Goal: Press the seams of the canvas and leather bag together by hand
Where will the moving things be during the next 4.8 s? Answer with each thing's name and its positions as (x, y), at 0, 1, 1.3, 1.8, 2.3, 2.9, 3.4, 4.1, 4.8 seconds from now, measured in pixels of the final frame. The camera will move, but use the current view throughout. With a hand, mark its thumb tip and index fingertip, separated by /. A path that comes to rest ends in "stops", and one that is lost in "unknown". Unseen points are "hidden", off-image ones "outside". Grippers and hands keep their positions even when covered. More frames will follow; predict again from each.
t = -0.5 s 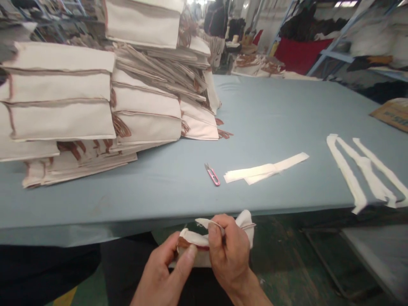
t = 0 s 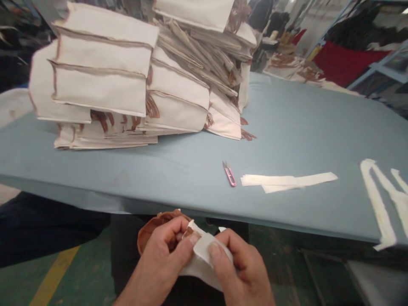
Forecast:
canvas bag with brown leather trim: (193, 259) (195, 238) (189, 233) (180, 219) (170, 221) (181, 267) (180, 248) (197, 255) (199, 261)
white fabric strip: (224, 225) (213, 230) (207, 223) (201, 225) (199, 230) (202, 249) (197, 246) (190, 254) (192, 266)
left hand: (202, 232)/(195, 248) (203, 212)/(194, 239) (192, 217)/(194, 231) (189, 222)/(194, 234) (191, 229)/(201, 236) (177, 223)/(175, 238) (182, 219)/(177, 231) (176, 220)/(177, 237) (173, 230)/(200, 238)

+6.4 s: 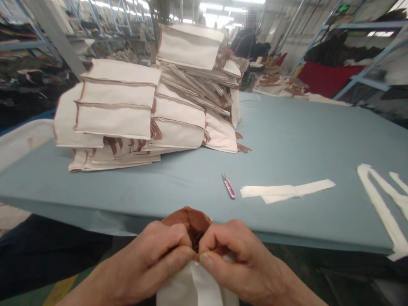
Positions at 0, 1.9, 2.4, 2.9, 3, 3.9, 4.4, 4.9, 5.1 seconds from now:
canvas bag with brown leather trim: (190, 276) hidden hidden outside outside outside hidden hidden hidden
canvas bag with brown leather trim: (180, 122) (180, 122) (180, 122) (180, 122) (180, 122) (177, 121) (176, 116) (173, 188) (192, 205)

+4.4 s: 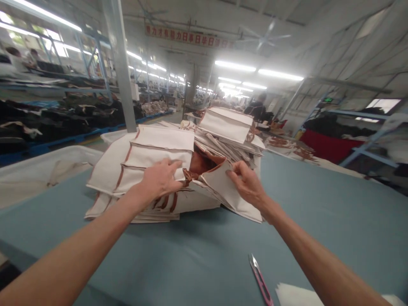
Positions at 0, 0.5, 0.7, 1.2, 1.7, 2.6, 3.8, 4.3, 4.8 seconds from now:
canvas bag with brown leather trim: (214, 180) (220, 301) outside outside outside outside outside outside outside
left hand: (187, 180)/(182, 164) (190, 186)/(182, 164) (178, 209)/(177, 175) outside outside outside outside unknown
right hand: (229, 172)/(232, 175) (246, 271)/(253, 280) (295, 292)/outside outside outside outside outside outside outside

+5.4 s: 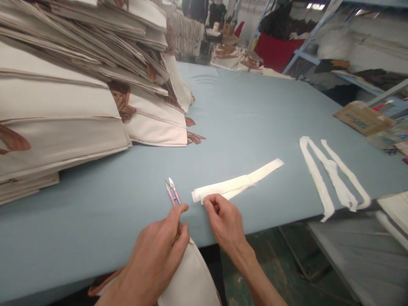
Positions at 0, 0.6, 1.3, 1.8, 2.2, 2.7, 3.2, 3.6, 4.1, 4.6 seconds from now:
canvas bag with brown leather trim: (185, 281) (199, 262) (200, 260) (199, 267) outside outside outside outside outside outside
white fabric strip: (235, 187) (249, 179) (266, 171) (250, 190) (193, 256) (145, 296) outside outside outside outside
left hand: (182, 223)/(188, 213) (195, 208)/(202, 190) (196, 209)/(202, 191) (198, 210)/(203, 192) outside/(218, 262) outside/(155, 279) outside outside outside unknown
right hand: (207, 200)/(204, 208) (281, 170)/(272, 174) (298, 144)/(294, 145) unknown

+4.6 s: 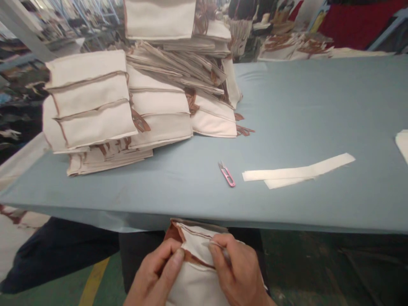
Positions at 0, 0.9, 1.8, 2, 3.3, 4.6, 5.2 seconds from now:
canvas bag with brown leather trim: (194, 268) (184, 281) (186, 283) (187, 282) (174, 293) (171, 282) (184, 278)
white fabric strip: (214, 245) (184, 258) (192, 254) (196, 254) (179, 256) (151, 295) (173, 281)
right hand: (213, 245)/(209, 253) (183, 246)/(189, 259) (188, 242)/(193, 255) (190, 242)/(196, 255) (179, 234)/(178, 243) (157, 265)/(141, 241) (170, 247)/(179, 254)

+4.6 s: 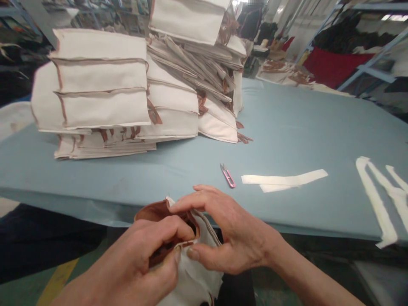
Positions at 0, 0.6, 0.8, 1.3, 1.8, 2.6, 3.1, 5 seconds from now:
canvas bag with brown leather trim: (188, 268) (196, 263) (191, 265) (183, 268) (186, 269) (185, 288) (195, 278) (195, 274)
white fabric strip: (186, 272) (194, 265) (194, 265) (192, 269) (190, 269) (199, 288) (220, 291) hidden
right hand: (186, 248)/(172, 223) (189, 235)/(197, 241) (193, 233)/(199, 242) (191, 237)/(190, 244) (190, 225)/(191, 249) (196, 231)/(201, 259) (203, 252)/(220, 264) (219, 243)/(219, 244)

